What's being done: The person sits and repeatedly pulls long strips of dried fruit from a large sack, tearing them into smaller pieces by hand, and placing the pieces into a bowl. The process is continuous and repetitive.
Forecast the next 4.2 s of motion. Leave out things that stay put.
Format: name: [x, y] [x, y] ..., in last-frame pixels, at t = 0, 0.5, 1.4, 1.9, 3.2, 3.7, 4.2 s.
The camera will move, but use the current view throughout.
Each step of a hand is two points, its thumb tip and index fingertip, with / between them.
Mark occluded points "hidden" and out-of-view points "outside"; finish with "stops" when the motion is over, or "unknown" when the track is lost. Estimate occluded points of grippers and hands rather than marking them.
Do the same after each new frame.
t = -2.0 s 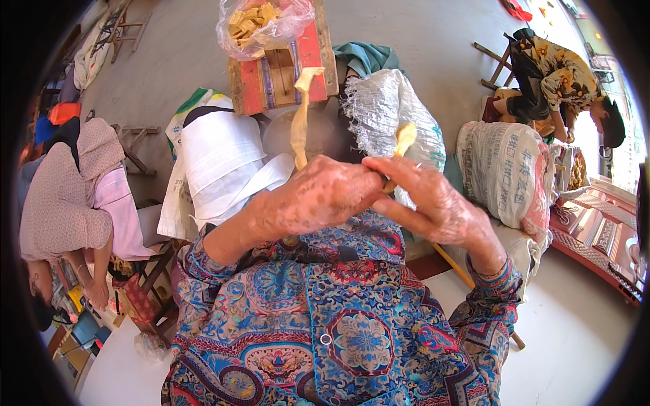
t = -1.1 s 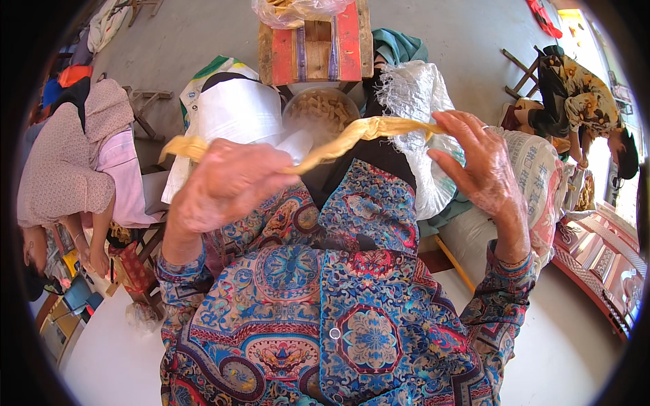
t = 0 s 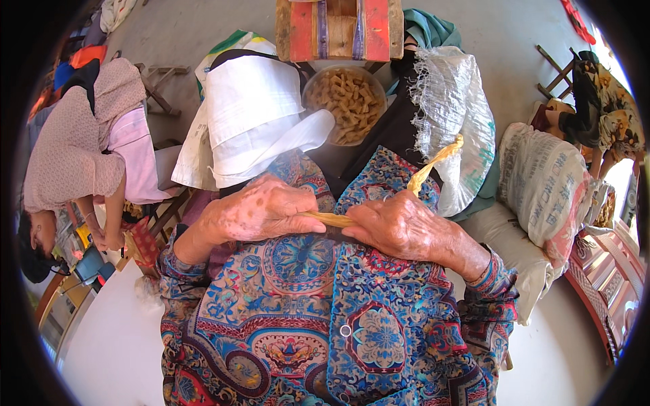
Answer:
long yellow dried strip: [335, 219] [303, 208] [349, 127] [357, 134] [342, 146] [333, 160] [341, 162]
left hand: [317, 232]/[307, 219] [268, 204]/[256, 220] [344, 158]/[350, 136] [341, 170]/[339, 154] [329, 149]/[327, 128] [321, 162]/[329, 141] [336, 170]/[334, 151]
right hand: [350, 235]/[368, 224] [321, 220]/[337, 211] [346, 151]/[340, 149] [360, 136]/[344, 147] [336, 163]/[342, 163] [341, 177]/[337, 171] [348, 169]/[352, 162]

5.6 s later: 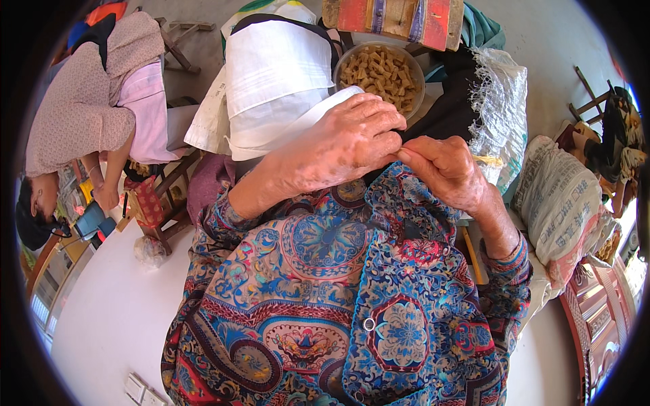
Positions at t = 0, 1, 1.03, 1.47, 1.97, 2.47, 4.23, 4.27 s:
long yellow dried strip: [487, 160] [411, 21] [413, 19] [417, 10] [436, 63] [482, 165] [400, 119] [401, 119]
left hand: [385, 161]/[395, 140] [379, 14]/[372, 22] [382, 10]/[374, 19] outside/[377, 4] [377, 72]/[379, 59] [384, 177]/[399, 162] [383, 149]/[401, 136] [385, 149]/[401, 137]
right hand: [404, 158]/[406, 154] [434, 37]/[437, 42] [436, 34]/[437, 38] [440, 23]/[444, 32] [451, 74]/[453, 82] [407, 179]/[418, 178] [399, 132]/[383, 144] [401, 131]/[384, 143]

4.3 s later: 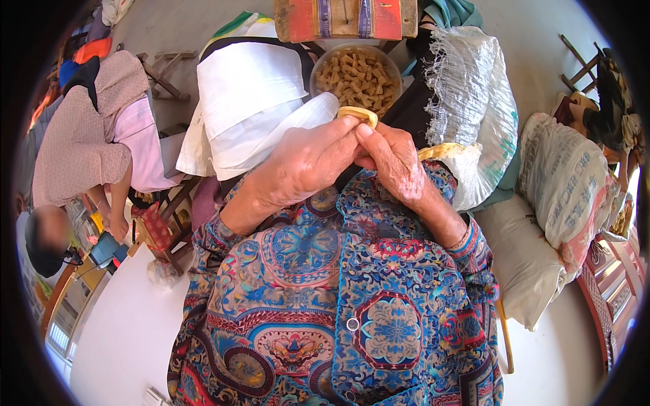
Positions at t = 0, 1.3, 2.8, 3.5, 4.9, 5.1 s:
long yellow dried strip: [360, 115] [354, 126] [361, 159] [362, 157] [344, 21] [355, 8]
left hand: [349, 148]/[359, 134] [346, 127]/[342, 109] [345, 160]/[335, 174] [322, 171]/[322, 175] [320, 15]/[318, 21] [326, 3]/[325, 7]
right hand: [360, 127]/[349, 142] [354, 148]/[360, 151] [370, 175]/[376, 145] [390, 171]/[394, 164] [370, 29]/[379, 32] [379, 17]/[386, 19]

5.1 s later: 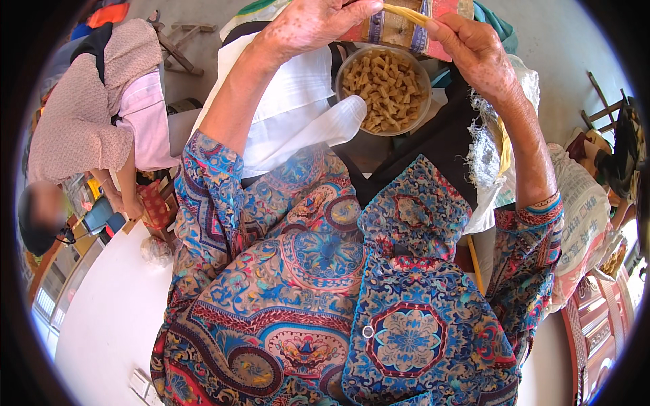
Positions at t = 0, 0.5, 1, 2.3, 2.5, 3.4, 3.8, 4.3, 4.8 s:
long yellow dried strip: [408, 14] [421, 24] [435, 110] [461, 188] [355, 195] [394, 129] [400, 128] [392, 142] [385, 137]
left hand: [381, 2]/[377, 6] [381, 10]/[370, 10] [362, 88]/[367, 66] [351, 196]/[354, 188] [326, 200]/[326, 194] [370, 153]/[400, 141] [380, 163]/[394, 153] [373, 136]/[374, 110] [370, 140]/[376, 123]
right hand: [432, 30]/[435, 32] [435, 32]/[440, 38] [449, 124]/[450, 124] [380, 205]/[388, 197] [377, 206]/[392, 200] [393, 156]/[388, 155] [401, 142]/[387, 155] [393, 154]/[394, 154] [378, 153]/[387, 153]

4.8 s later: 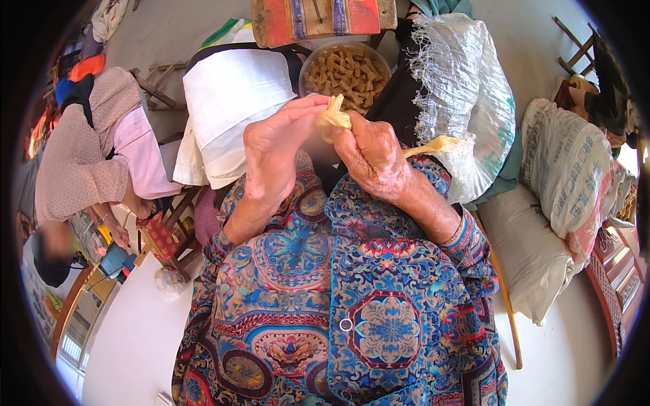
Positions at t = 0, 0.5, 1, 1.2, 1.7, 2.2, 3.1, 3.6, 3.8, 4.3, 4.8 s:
long yellow dried strip: [334, 119] [328, 123] [326, 147] [327, 155] [342, 141] [346, 165] [353, 159] [335, 176] [302, 79] [325, 2] [366, 17]
left hand: [318, 124]/[321, 108] [319, 127]/[313, 104] [308, 154]/[314, 126] [317, 166]/[328, 129] [332, 144]/[344, 156] [329, 173]/[320, 184] [347, 180]/[359, 141] [309, 183]/[304, 177] [265, 85]/[270, 85] outside/[295, 13] [292, 20]/[286, 27]
right hand: [331, 136]/[342, 134] [328, 149]/[339, 147] [335, 165]/[331, 159] [335, 169]/[340, 169] [355, 146]/[360, 139] [354, 182]/[365, 147] [370, 167]/[371, 157] [365, 181]/[371, 170] [333, 92]/[345, 84] [349, 8]/[360, 11] [372, 20]/[382, 22]

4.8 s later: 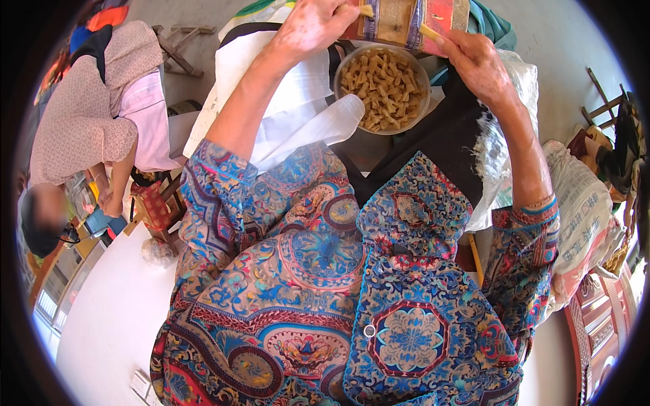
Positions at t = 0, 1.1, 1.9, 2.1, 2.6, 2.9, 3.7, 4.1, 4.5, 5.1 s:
long yellow dried strip: [432, 33] [485, 189] [362, 190] [334, 179] [361, 115] [386, 126] [396, 133] [394, 133] [393, 136] [394, 150]
left hand: [355, 14]/[345, 19] [386, 200]/[400, 183] [349, 198]/[342, 188] [289, 179]/[287, 173] [350, 149]/[360, 120] [356, 151]/[379, 138] [364, 119]/[363, 102] [384, 140]/[386, 116] [381, 135]/[379, 109] [386, 146]/[384, 116]
right hand: [438, 39]/[445, 43] [405, 201]/[419, 202] [386, 199]/[391, 194] [378, 194]/[385, 187] [367, 160]/[376, 149] [382, 149]/[379, 149] [392, 146]/[388, 132] [390, 150]/[386, 134] [391, 155]/[389, 148] [394, 172]/[402, 162]

